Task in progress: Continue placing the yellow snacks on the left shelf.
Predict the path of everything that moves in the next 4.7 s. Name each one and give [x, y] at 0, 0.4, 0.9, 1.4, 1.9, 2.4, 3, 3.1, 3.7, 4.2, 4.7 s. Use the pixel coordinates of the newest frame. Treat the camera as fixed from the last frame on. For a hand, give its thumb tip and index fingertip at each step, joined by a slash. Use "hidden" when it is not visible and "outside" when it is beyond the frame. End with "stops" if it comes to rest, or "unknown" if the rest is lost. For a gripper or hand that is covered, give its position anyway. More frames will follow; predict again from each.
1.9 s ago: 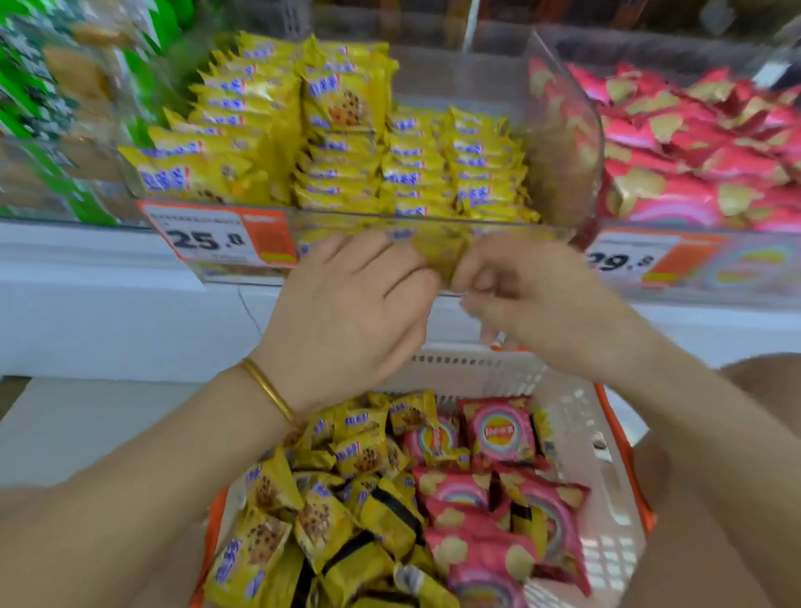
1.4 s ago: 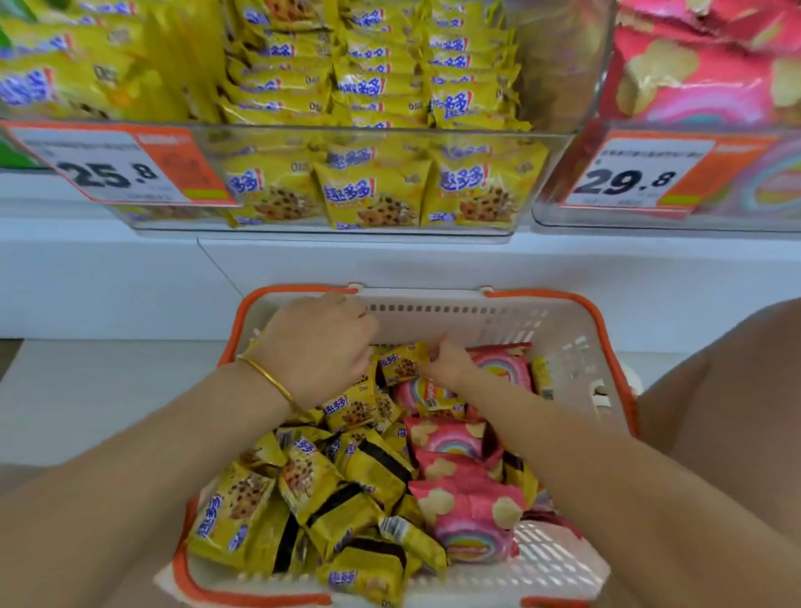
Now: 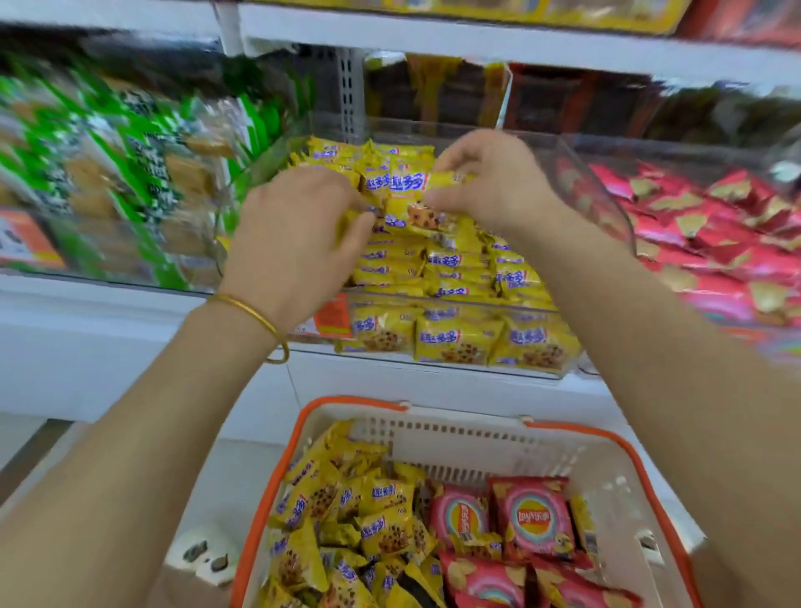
yellow cookie packet: [417, 204] [390, 201] [390, 202] [385, 188] stops
yellow cookie packet: [386, 533] [386, 533] [386, 533] [386, 533] [390, 516] [444, 346] [387, 215] [387, 215] [384, 202] stops
yellow cookie packet: [417, 589] [417, 589] [417, 589] [417, 589] [417, 589] [417, 589] [417, 589] [417, 589] [417, 589] [421, 555] [445, 451]
left hand: [372, 209]/[359, 211] [371, 235]/[356, 248] [385, 243]/[372, 233] [389, 409]/[380, 407] [403, 434]/[401, 422] [435, 299]/[433, 273] [358, 255]/[350, 246] [358, 256]/[350, 247] [393, 393]/[384, 386] [428, 436]/[424, 424] [447, 449]/[427, 423]
right hand: [414, 196]/[432, 168] [393, 191]/[394, 172] [413, 186]/[408, 154] [402, 460]/[395, 460] [399, 522]/[406, 510] [464, 352]/[461, 323] [389, 221]/[394, 188] [384, 229]/[392, 194] [405, 476]/[411, 481] [418, 549]/[422, 515] [455, 429]/[445, 455]

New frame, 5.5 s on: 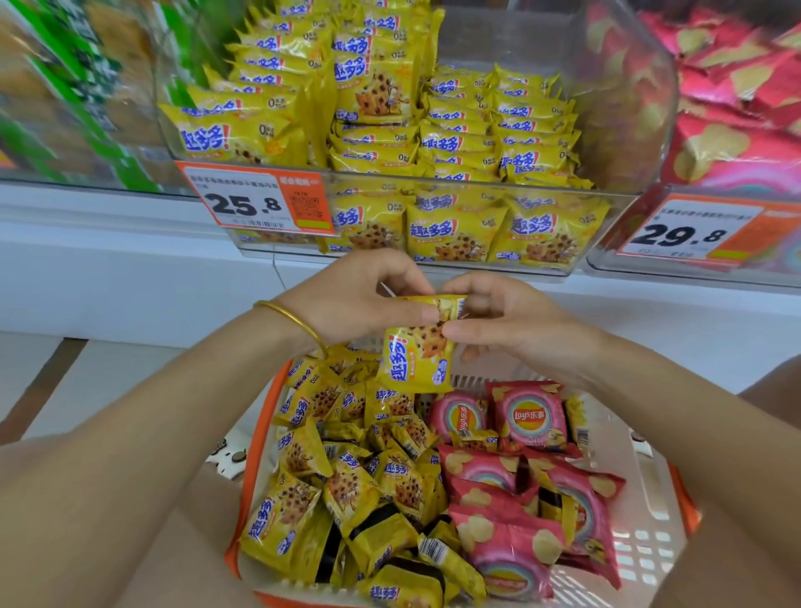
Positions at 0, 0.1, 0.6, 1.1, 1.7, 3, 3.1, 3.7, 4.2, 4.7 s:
yellow cookie packet: [419, 345] [423, 347] [443, 250] [378, 87] [376, 79] stops
yellow cookie packet: [577, 420] [577, 420] [577, 420] [577, 420] [577, 420] hidden hidden [475, 372] [453, 343] [457, 333]
left hand: [442, 310]/[438, 296] [450, 306]/[438, 279] [439, 211]/[430, 160] [332, 112]/[331, 92] [349, 117]/[349, 103] [482, 389]/[470, 391] [478, 388]/[467, 389] [489, 396]/[487, 352] [453, 310]/[457, 283] [460, 308]/[439, 278]
right hand: [438, 330]/[431, 299] [441, 332]/[434, 295] [439, 270]/[449, 210] [374, 97]/[385, 47] [401, 92]/[401, 11] [551, 424]/[563, 400] [561, 422]/[558, 414] [480, 358]/[489, 369] [468, 341]/[470, 329] [465, 348]/[454, 315]

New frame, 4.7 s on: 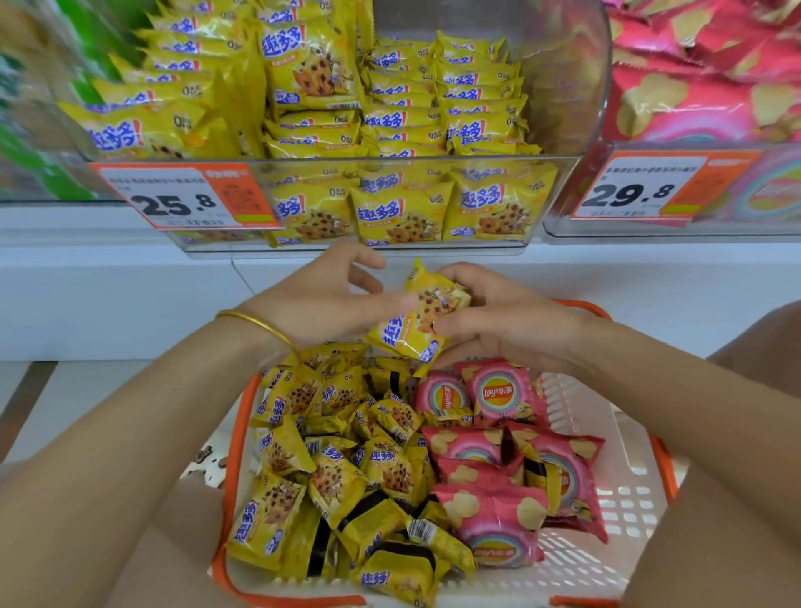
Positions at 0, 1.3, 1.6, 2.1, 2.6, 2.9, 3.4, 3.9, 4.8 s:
yellow cookie packet: [419, 316] [303, 86] [285, 39] stops
yellow cookie packet: [343, 392] [343, 392] [343, 392] [340, 393] [367, 376] [388, 322] [305, 98] [303, 104] [303, 108]
left hand: [417, 290]/[396, 261] [272, 134]/[273, 144] [274, 178]/[280, 173] [317, 293]/[320, 287] [343, 328]/[351, 310] [383, 321]/[387, 288] [216, 102]/[218, 100] [265, 130]/[265, 129] [260, 124]/[259, 110]
right hand: [428, 330]/[416, 297] [299, 92]/[301, 28] [317, 81]/[305, 35] [350, 396]/[346, 361] [387, 359]/[389, 359] [409, 300]/[407, 301] [318, 111]/[315, 43] [311, 119]/[318, 64] [315, 116]/[319, 63]

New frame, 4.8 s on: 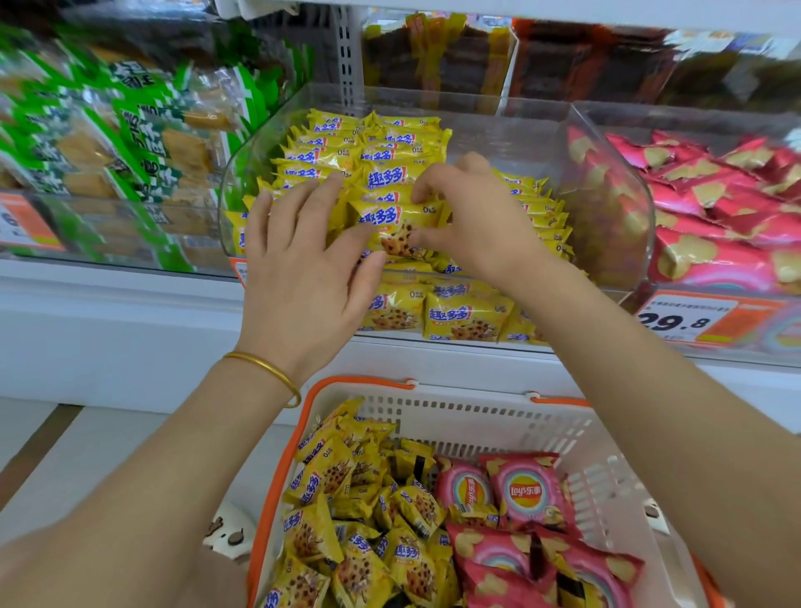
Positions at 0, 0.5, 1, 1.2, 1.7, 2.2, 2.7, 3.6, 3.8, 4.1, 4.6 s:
yellow cookie packet: hidden hidden hidden hidden hidden hidden hidden [366, 439] [362, 443] [378, 441] [412, 444]
left hand: [371, 242]/[363, 226] [386, 244]/[368, 218] [382, 243]/[366, 224] [383, 244]/[368, 224] [388, 242]/[366, 220] [389, 238]/[369, 212] [386, 245]/[367, 223] [342, 396]/[345, 394] [349, 378]/[356, 378] [379, 379]/[389, 374] [402, 413]/[405, 381]
right hand: [404, 234]/[413, 195] [416, 198]/[425, 186] [401, 217]/[419, 191] [403, 219]/[425, 181] [400, 209]/[415, 192] [416, 206]/[417, 193] [413, 215]/[417, 178] [372, 451]/[361, 411] [383, 448]/[369, 416] [398, 428]/[393, 432] [433, 421]/[429, 416]

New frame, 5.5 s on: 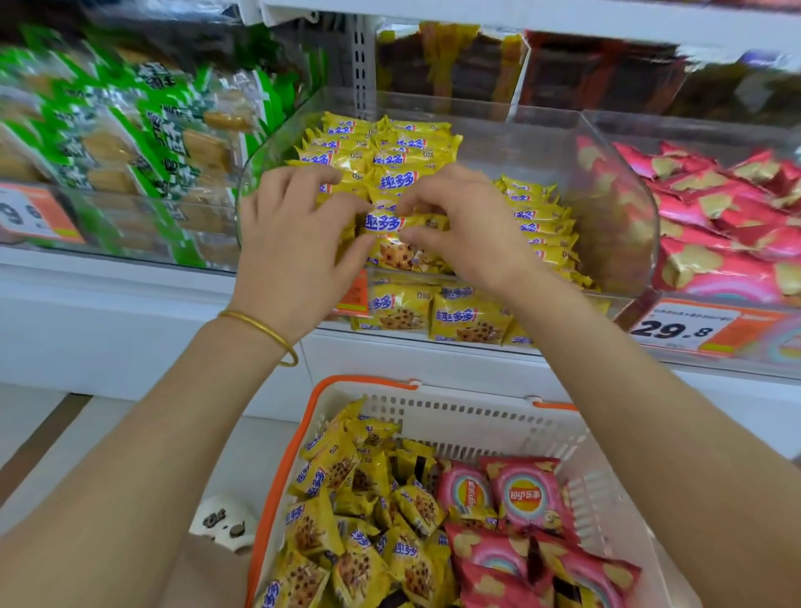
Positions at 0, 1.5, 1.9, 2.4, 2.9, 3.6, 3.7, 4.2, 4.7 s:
yellow cookie packet: [407, 238] [414, 250] [394, 240] [408, 219] stops
yellow cookie packet: [329, 439] [334, 440] [486, 243] [414, 249] [414, 250] [403, 254] stops
yellow cookie packet: [419, 505] [419, 505] [419, 505] [419, 505] [419, 505] [419, 508] [413, 506] [437, 455] [543, 226]
left hand: [372, 234]/[362, 212] [373, 289]/[398, 277] [345, 224]/[386, 183] [394, 248]/[402, 222] [381, 248]/[395, 219] [404, 414]/[395, 414] [408, 410]/[400, 407] [446, 430]/[426, 399] [462, 161]/[456, 144]
right hand: [398, 233]/[395, 211] [358, 449]/[356, 439] [496, 238]/[498, 201] [405, 237]/[437, 195] [398, 251]/[425, 211] [419, 492]/[424, 485] [410, 512]/[432, 489] [431, 486]/[432, 419] [526, 204]/[545, 216]

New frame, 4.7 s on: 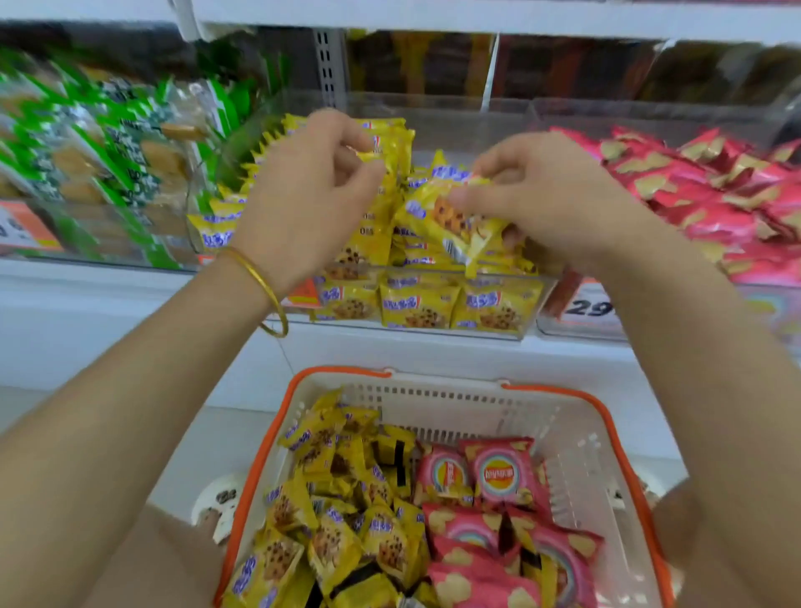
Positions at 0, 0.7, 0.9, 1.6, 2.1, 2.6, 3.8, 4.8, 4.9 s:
yellow cookie packet: [448, 216] [424, 141] stops
yellow cookie packet: [394, 446] [394, 446] [394, 446] [394, 446] [387, 444] [411, 425] [430, 148] [427, 154] [427, 154]
left hand: [379, 158]/[375, 143] [413, 157]/[395, 136] [416, 161]/[396, 129] [381, 382]/[388, 382] [374, 389]/[376, 393] [426, 457]/[408, 403] [393, 129]/[388, 128] [391, 285]/[415, 272] [384, 375]/[396, 368]
right hand: [437, 196]/[461, 206] [437, 136]/[430, 116] [433, 134]/[428, 118] [434, 335]/[415, 337] [410, 448]/[402, 434] [410, 411]/[413, 421] [456, 145]/[443, 125] [456, 227]/[427, 215] [429, 317]/[403, 317]

